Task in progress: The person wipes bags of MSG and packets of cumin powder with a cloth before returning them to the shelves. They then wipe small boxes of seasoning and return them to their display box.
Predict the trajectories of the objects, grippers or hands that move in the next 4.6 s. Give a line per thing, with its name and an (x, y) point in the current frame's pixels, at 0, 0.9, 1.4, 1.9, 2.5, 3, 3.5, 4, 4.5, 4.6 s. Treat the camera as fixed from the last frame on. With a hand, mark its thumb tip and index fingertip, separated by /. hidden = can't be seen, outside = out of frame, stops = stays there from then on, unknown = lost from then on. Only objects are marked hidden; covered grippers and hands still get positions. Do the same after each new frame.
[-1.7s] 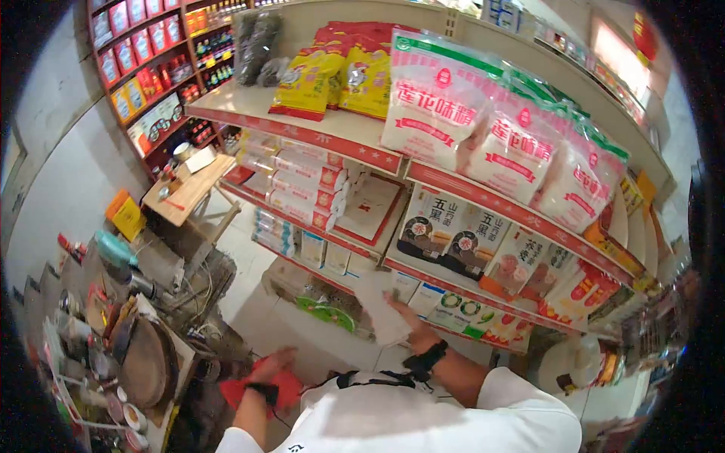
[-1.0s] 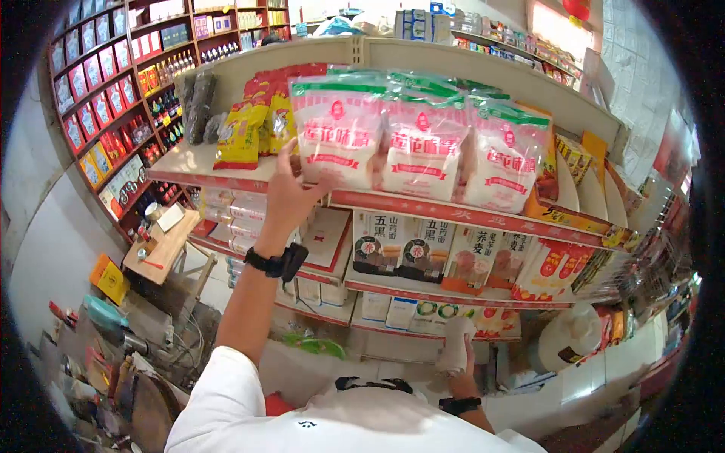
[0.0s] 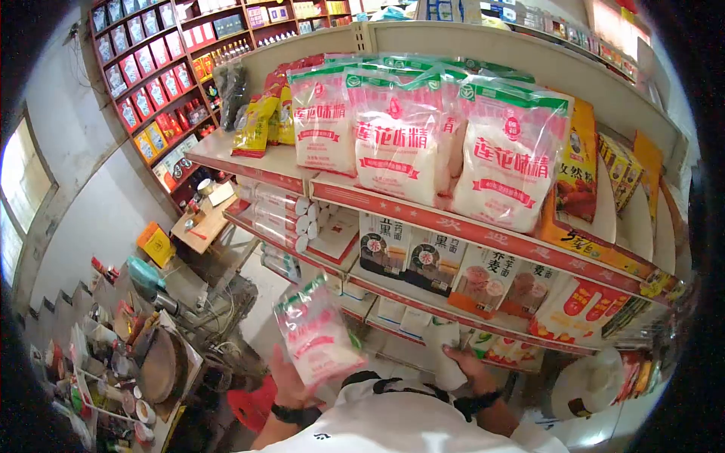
white wiping cloth: (444, 353) (419, 321) (325, 286) (293, 301) (261, 327) (235, 321) (251, 324) (340, 343) (314, 349) (308, 350)
pink and white MSG bag with green top: (317, 334) (349, 321) (315, 331) (302, 328) (278, 299) (297, 303) (303, 306) (292, 307) (342, 320) (323, 325)
left hand: (283, 348)/(307, 331) (317, 312)/(351, 309) (269, 315)/(303, 324) (255, 335)/(283, 324) (231, 283)/(259, 284) (240, 292)/(273, 294) (255, 302)/(280, 306) (236, 307)/(261, 301) (274, 314)/(280, 290) (273, 307)/(289, 294)
right hand: (442, 348)/(446, 335) (414, 315)/(429, 305) (317, 296)/(324, 273) (296, 307)/(299, 284) (263, 326)/(263, 305) (247, 326)/(243, 303) (263, 331)/(257, 312) (337, 339)/(348, 333) (320, 336)/(320, 323) (308, 326)/(313, 319)

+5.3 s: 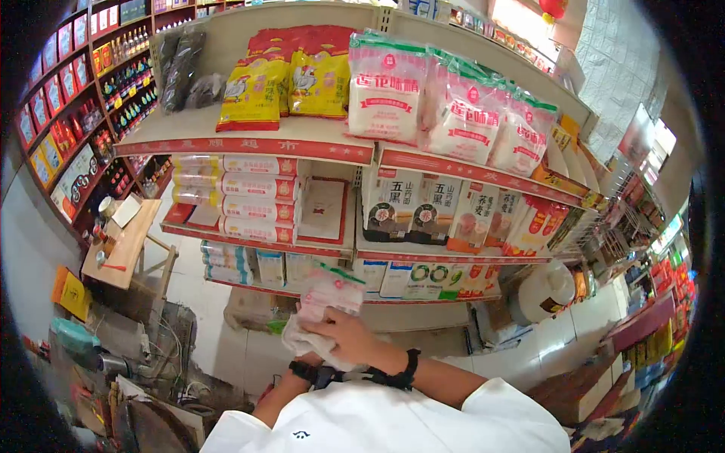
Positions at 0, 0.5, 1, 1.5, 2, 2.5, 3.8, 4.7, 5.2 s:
white wiping cloth: (308, 341) (360, 279) (408, 308) (426, 381) (425, 380) (420, 373) (423, 364) (431, 392) (438, 367)
pink and white MSG bag with green top: (330, 306) (319, 317) (312, 313) (323, 154) (396, 78) (393, 91) stops
left hand: (311, 322)/(331, 301) (302, 321)/(327, 301) (266, 303)/(324, 292) (333, 177)/(310, 114) (425, 109)/(400, 52) (420, 130)/(399, 73) (440, 114)/(435, 68) (361, 309)/(360, 305) (321, 337)/(312, 339)
right hand: (327, 348)/(305, 325) (364, 286)/(360, 261) (407, 301)/(411, 291) (426, 381)/(436, 377) (426, 376)/(430, 375) (417, 365)/(423, 366) (419, 359)/(423, 358) (435, 382)/(436, 386) (431, 365)/(437, 360)

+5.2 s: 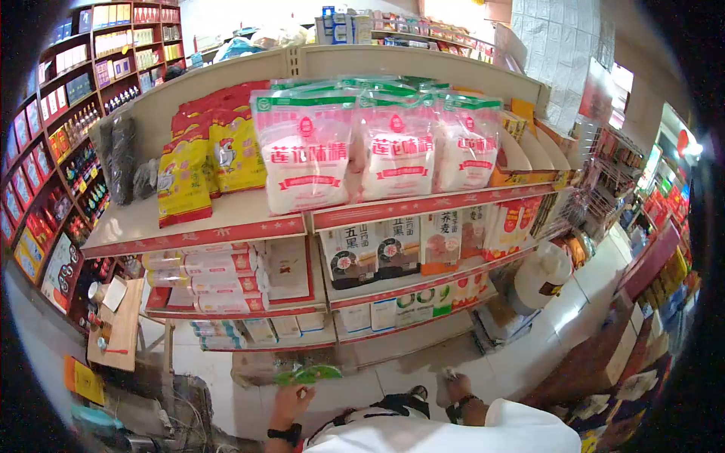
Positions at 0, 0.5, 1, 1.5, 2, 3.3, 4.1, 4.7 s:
white wiping cloth: (446, 386) (464, 378) (490, 398) (497, 369) (506, 375) (491, 360) (500, 362) (495, 372)
yellow cumin powder packet: hidden (491, 136) (491, 136) (491, 136) (490, 137) (523, 114) (510, 125) (510, 133)
left hand: (316, 393)/(308, 395) (368, 369)/(369, 360) (537, 233)/(539, 217) (504, 148)/(497, 114) (490, 135)/(488, 105) (527, 91)/(524, 83) (513, 98)/(513, 91) (512, 104)/(510, 104)
right hand: (438, 387)/(444, 380) (457, 378)/(460, 367) (490, 393)/(491, 384) (503, 355)/(496, 366) (515, 350)/(511, 359) (492, 360)/(493, 358) (502, 354)/(501, 359) (496, 364)/(499, 369)

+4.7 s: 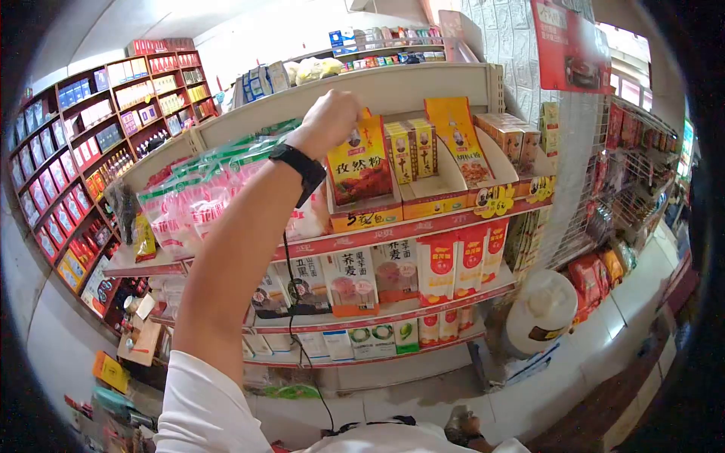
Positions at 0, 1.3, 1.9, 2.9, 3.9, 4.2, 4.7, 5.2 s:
white wiping cloth: (458, 424) (454, 386) (425, 360) (464, 374) (406, 391) (322, 398) (268, 369) (183, 361)
yellow cumin powder packet: (359, 159) (312, 241) (415, 303) (462, 322) (348, 357) (275, 369) (209, 358) (188, 346)
left hand: (353, 120)/(354, 120) (280, 211)/(281, 195) (400, 283)/(402, 269) (337, 133)/(342, 124) (291, 389)/(320, 355) (242, 379)/(274, 368) (183, 359)/(210, 347) (170, 347)/(186, 336)
right hand: (460, 415)/(465, 420) (459, 383)/(456, 376) (429, 350)/(419, 335) (471, 365)/(472, 350) (411, 374)/(398, 380) (317, 386)/(316, 387) (262, 362)/(273, 360) (193, 367)/(180, 348)

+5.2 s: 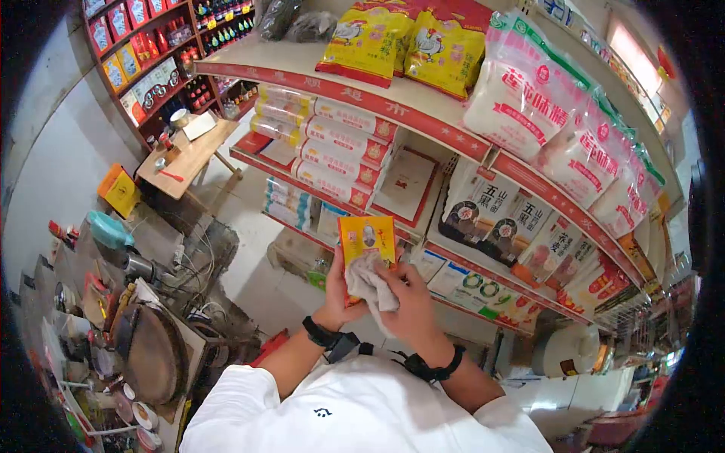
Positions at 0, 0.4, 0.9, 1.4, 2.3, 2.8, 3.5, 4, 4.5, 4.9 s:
white wiping cloth: (370, 283) (390, 245) (388, 308) (417, 295) (397, 323) (373, 316) (379, 323) (397, 329) (415, 332) (416, 329)
yellow cumin powder packet: (368, 251) (368, 280) (348, 265) (372, 284) (361, 281) (374, 280) (369, 283) (359, 281) (361, 303) (358, 305)
left hand: (340, 246)/(383, 240) (339, 265)/(384, 268) (318, 249)/(369, 248) (347, 266)/(388, 270) (348, 272)/(382, 269) (354, 281)/(389, 276) (352, 275)/(389, 272) (352, 277)/(374, 279) (339, 287)/(361, 285) (327, 282)/(360, 284)
right hand: (385, 297)/(380, 263) (397, 259)/(398, 221) (397, 313)/(394, 283) (421, 299)/(430, 274) (398, 332)/(399, 305) (378, 325)/(377, 297) (384, 336)/(380, 310) (400, 336)/(402, 314) (413, 323)/(419, 310) (416, 319)/(422, 306)

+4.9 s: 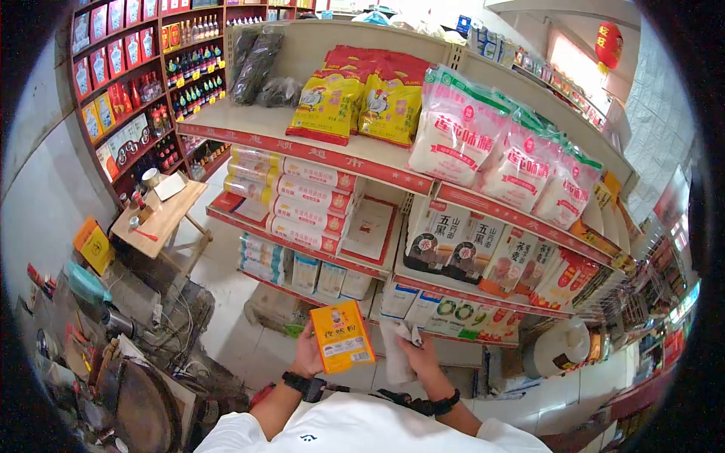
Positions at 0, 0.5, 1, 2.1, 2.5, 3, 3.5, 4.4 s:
white wiping cloth: (399, 349) (397, 348) (343, 337) (393, 320) (454, 349) (503, 365) (512, 370) (520, 370)
yellow cumin powder packet: (342, 336) (331, 330) (343, 323) (392, 340) (437, 320) (515, 345) (627, 198) (603, 200)
left hand: (311, 319)/(340, 317) (309, 317)/(337, 312) (324, 315)/(354, 313) (378, 313)/(403, 314) (421, 301)/(446, 302) (518, 338)/(516, 330) (627, 197)/(629, 177) (595, 192)/(612, 175)
right hand: (397, 339)/(400, 328) (397, 340)/(401, 329) (357, 342)/(347, 315) (399, 328)/(402, 306) (456, 360)/(456, 345) (500, 362)/(500, 359) (514, 363)/(510, 361) (523, 363)/(521, 358)

